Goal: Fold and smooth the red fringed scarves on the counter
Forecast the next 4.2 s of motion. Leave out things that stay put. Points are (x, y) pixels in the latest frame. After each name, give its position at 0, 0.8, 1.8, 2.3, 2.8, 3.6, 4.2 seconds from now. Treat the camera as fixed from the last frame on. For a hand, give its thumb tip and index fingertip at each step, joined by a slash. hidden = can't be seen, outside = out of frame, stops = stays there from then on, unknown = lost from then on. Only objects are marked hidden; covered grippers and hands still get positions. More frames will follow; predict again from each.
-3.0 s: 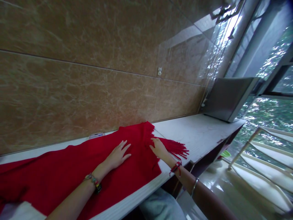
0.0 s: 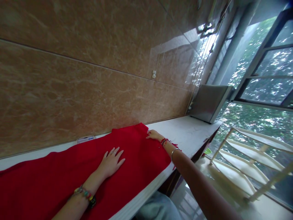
right hand: (145, 132)/(145, 131) (149, 137)/(146, 131) (149, 130)/(149, 128) (150, 126)/(149, 124) (137, 125)/(137, 124) (144, 128)/(143, 126) (152, 127)/(150, 127)

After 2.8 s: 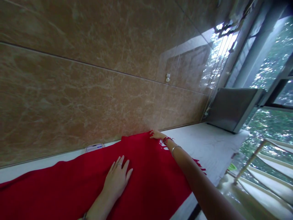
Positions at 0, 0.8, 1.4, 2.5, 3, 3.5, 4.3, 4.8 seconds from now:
long red fringed scarf: (94, 180) (95, 180) (96, 180) (95, 180) (93, 183) (83, 192) (99, 215) outside
left hand: (131, 169)/(129, 161) (130, 170)/(128, 161) (129, 170)/(128, 161) (129, 170)/(128, 161) (129, 170)/(128, 162) (121, 166)/(122, 160) (111, 173)/(119, 168) outside
right hand: (149, 133)/(148, 131) (156, 136)/(155, 134) (165, 136)/(163, 135) (162, 144)/(160, 143) (153, 137)/(153, 135) unknown

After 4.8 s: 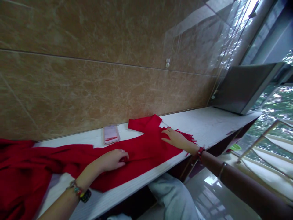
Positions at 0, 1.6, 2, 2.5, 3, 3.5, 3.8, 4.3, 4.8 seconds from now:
long red fringed scarf: (117, 168) (105, 170) (101, 170) (100, 171) (91, 167) (91, 176) (101, 174) (98, 173) (107, 167)
right hand: (163, 140)/(161, 135) (121, 159)/(117, 153) (122, 158)/(117, 151) (123, 158)/(118, 153) (113, 173)/(99, 173) (117, 178)/(109, 174) (138, 170)/(130, 160) (155, 145)/(150, 141) (165, 131)/(165, 131)

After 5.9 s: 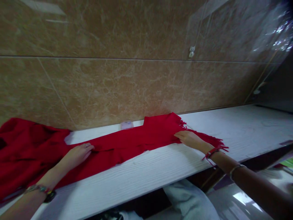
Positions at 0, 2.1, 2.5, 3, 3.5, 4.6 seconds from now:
long red fringed scarf: (114, 149) (114, 156) (117, 155) stops
left hand: (91, 150)/(94, 150) (80, 177)/(90, 171) (97, 165)/(103, 163) (96, 161)/(100, 160) (93, 170)/(98, 171) (122, 159)/(125, 157)
right hand: (181, 138)/(174, 136) (192, 141)/(187, 141) (169, 153)/(164, 152) (158, 154)/(156, 153) (161, 152)/(159, 152) (146, 159)/(140, 150)

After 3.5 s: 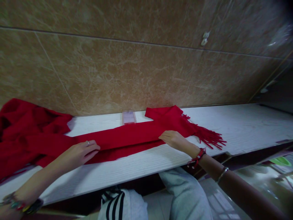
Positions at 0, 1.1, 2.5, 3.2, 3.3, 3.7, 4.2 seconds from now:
long red fringed scarf: (118, 142) (118, 140) (129, 138) stops
left hand: (97, 153)/(100, 154) (123, 144)/(127, 143) (162, 136)/(171, 133) (163, 135)/(167, 136) (164, 136)/(167, 136) (164, 136)/(167, 136) (172, 143)/(174, 135)
right hand: (162, 141)/(159, 141) (147, 146)/(142, 138) (194, 129)/(189, 126) (198, 127)/(189, 124) (198, 126)/(190, 124) (205, 119)/(200, 117) (187, 121)/(183, 116)

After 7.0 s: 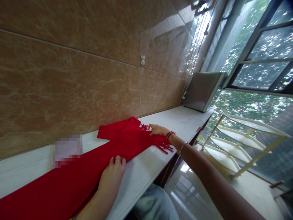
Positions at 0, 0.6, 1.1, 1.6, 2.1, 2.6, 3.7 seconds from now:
left hand: (115, 167)/(122, 161) (110, 169)/(116, 166) (107, 175)/(114, 167) (121, 174)/(120, 161) (122, 168)/(118, 155) (124, 169)/(116, 153) (125, 170)/(121, 155)
right hand: (147, 131)/(146, 129) (152, 135)/(148, 130) (155, 133)/(153, 132) (150, 132)/(150, 130) (142, 129)/(142, 127) (145, 131)/(145, 128) (159, 140)/(158, 142)

